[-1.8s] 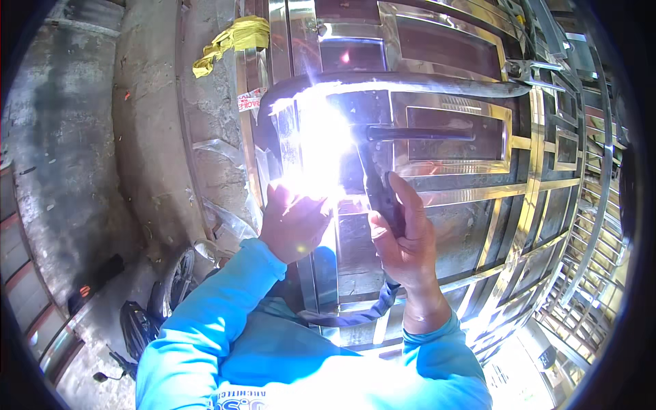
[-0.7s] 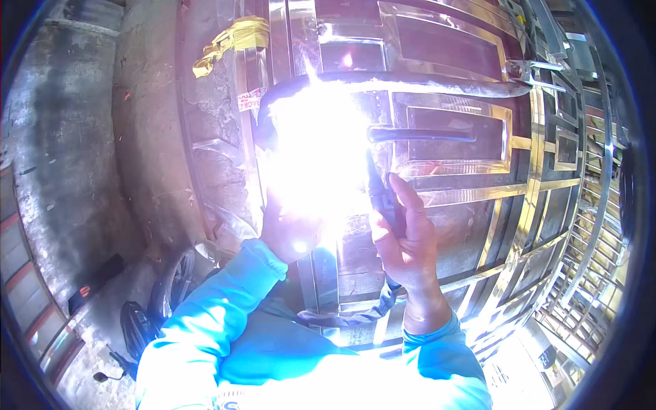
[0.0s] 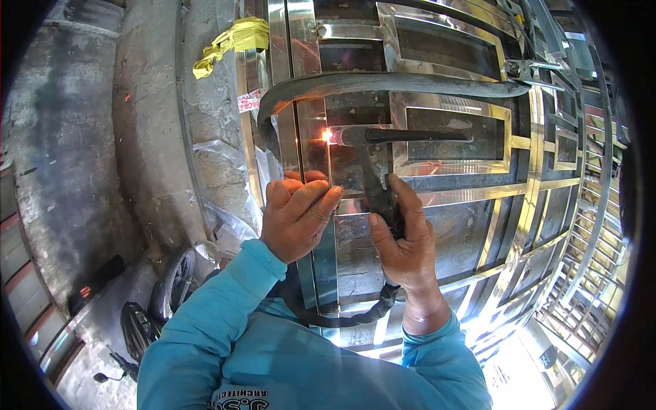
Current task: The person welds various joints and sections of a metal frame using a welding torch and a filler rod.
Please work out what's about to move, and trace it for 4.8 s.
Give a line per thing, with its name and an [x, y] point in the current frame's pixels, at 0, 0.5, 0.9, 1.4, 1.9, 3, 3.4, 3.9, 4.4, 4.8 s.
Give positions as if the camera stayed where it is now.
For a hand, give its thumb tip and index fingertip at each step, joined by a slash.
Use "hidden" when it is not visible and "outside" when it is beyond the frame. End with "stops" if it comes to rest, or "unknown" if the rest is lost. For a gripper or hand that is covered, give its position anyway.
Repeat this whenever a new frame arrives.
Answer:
black TIG welding torch: [377, 190] [380, 191] [375, 190] [377, 190] [377, 190] [375, 190] [375, 190] [374, 191] [375, 187] [451, 273]
left hand: [333, 205]/[342, 193] [331, 204]/[340, 191] [331, 203]/[341, 189] [330, 203]/[341, 188] [327, 205]/[334, 192] [330, 201]/[339, 183] [329, 203]/[339, 185] [328, 199]/[339, 184] [332, 194]/[333, 182] [339, 181]/[337, 173]
right hand: [373, 221]/[394, 178] [375, 220]/[394, 180] [372, 220]/[391, 180] [374, 220]/[393, 180] [372, 221]/[393, 179] [372, 221]/[391, 180] [373, 220]/[391, 179] [372, 222]/[390, 181] [375, 209]/[400, 174] [419, 295]/[492, 267]

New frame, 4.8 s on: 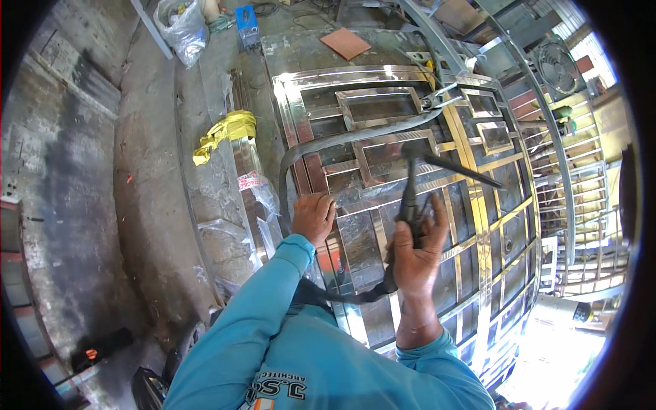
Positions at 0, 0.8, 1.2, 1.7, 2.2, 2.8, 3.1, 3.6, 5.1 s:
black TIG welding torch: [409, 205] [356, 202] stops
left hand: [334, 205]/[332, 198] [330, 213]/[332, 201] [331, 216]/[333, 201] [328, 213]/[332, 205] [331, 214]/[332, 201] [332, 213]/[332, 203] [327, 219]/[326, 210] [325, 217]/[329, 208] [328, 206]/[325, 202]
right hand: [398, 225]/[431, 194] [355, 218]/[364, 191] stops

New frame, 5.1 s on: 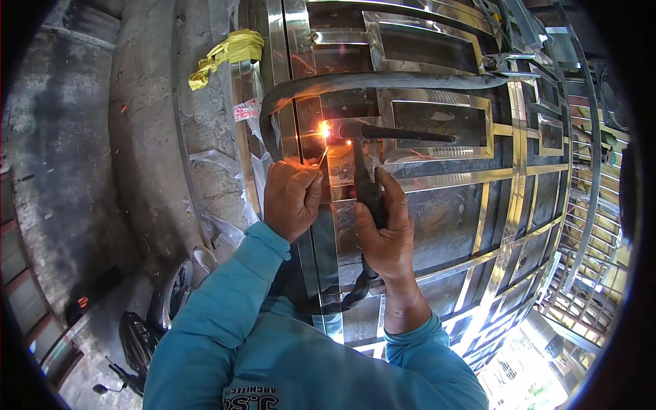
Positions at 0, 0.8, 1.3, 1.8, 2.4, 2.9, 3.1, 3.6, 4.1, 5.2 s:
black TIG welding torch: [365, 186] [365, 185] [362, 183] [363, 185] [362, 183] [364, 186] [364, 186] [398, 203] [414, 242] [170, 221]
left hand: [325, 179]/[321, 174] [323, 170]/[322, 161] [321, 170]/[320, 163] [317, 165]/[318, 162] [323, 169]/[321, 161] [323, 169]/[320, 166] [321, 170]/[317, 169] [331, 165]/[330, 167] [344, 133]/[337, 131] [164, 234]/[167, 228]
right hand: [359, 208]/[380, 171] [360, 207]/[381, 171] [357, 207]/[376, 170] [361, 209]/[379, 170] [357, 207]/[379, 170] [358, 209]/[378, 173] [358, 210]/[375, 173] [387, 225]/[419, 191] [403, 256]/[440, 229] [161, 241]/[191, 205]

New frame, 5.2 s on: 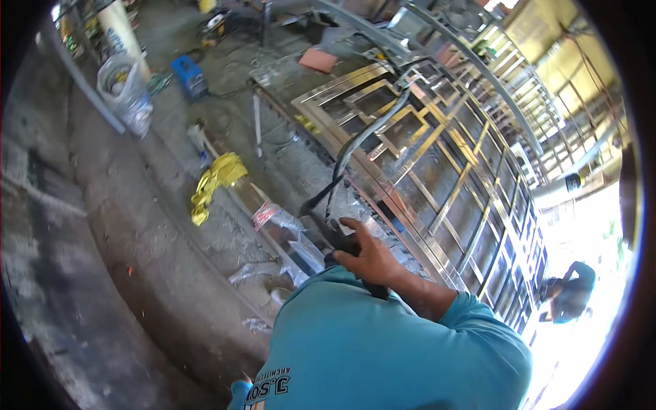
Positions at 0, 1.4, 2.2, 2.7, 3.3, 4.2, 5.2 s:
black TIG welding torch: [338, 240] [304, 121] [242, 139] [253, 122] [224, 99] [245, 128] [226, 109]
left hand: [254, 353]/[252, 348] [275, 89]/[270, 88] [224, 170]/[227, 168] [198, 190]/[199, 187] [185, 224]/[183, 224] [165, 270]/[168, 275] [115, 92]/[115, 96]
right hand: [341, 256]/[346, 220] [294, 134]/[316, 118] [233, 155]/[252, 140] [246, 137]/[259, 129] [220, 104]/[229, 108] [239, 136]/[249, 135] [218, 111]/[232, 115]

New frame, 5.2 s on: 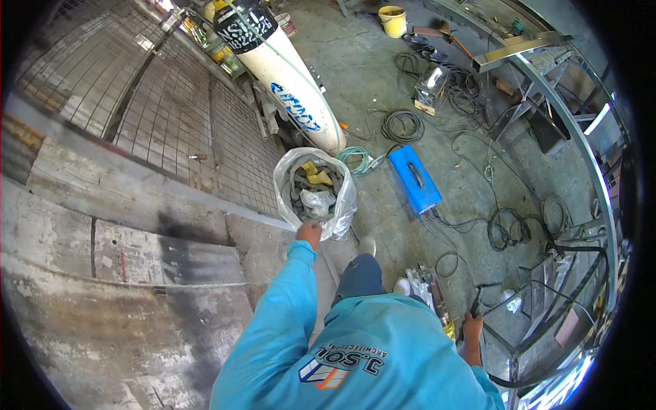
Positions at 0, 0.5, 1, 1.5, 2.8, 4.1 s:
black TIG welding torch: [476, 306] [488, 288] [501, 263] [464, 259] [405, 351] outside
long thin filler rod: hidden hidden hidden hidden [481, 236] [509, 380]
left hand: [321, 223]/[318, 223] [259, 135]/[253, 134] [269, 118]/[267, 116] [387, 91]/[391, 90] [484, 237]/[488, 252] [509, 379]/[510, 384]
right hand: [468, 313]/[478, 313] [474, 324]/[481, 327] [492, 274]/[498, 281] [452, 262]/[460, 272] [403, 354]/[403, 350] outside

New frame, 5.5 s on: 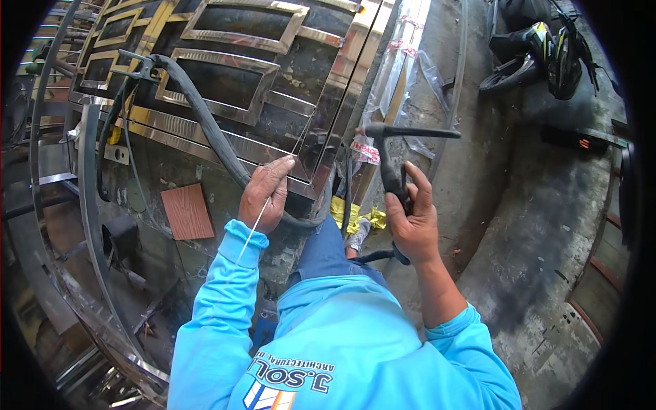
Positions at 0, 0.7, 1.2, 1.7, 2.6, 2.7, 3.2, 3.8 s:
black TIG welding torch: [391, 177] [356, 149] [356, 149] [349, 150] [350, 148] [351, 148] [500, 188] [579, 271]
long thin filler rod: [278, 183] [284, 179] [282, 179] [281, 179] [282, 178] [284, 177] [286, 185] [262, 188]
left hand: [287, 178]/[294, 161] [292, 182]/[302, 167] [288, 181]/[299, 166] [289, 180]/[298, 166] [290, 179]/[299, 165] [290, 178]/[299, 164] [288, 193]/[297, 178] [267, 160]/[266, 149]
right hand: [389, 200]/[408, 166] [351, 170]/[370, 140] [350, 170]/[369, 139] [344, 170]/[360, 137] [345, 169]/[364, 135] [346, 169]/[366, 135] [502, 199]/[520, 176] [577, 284]/[588, 270]

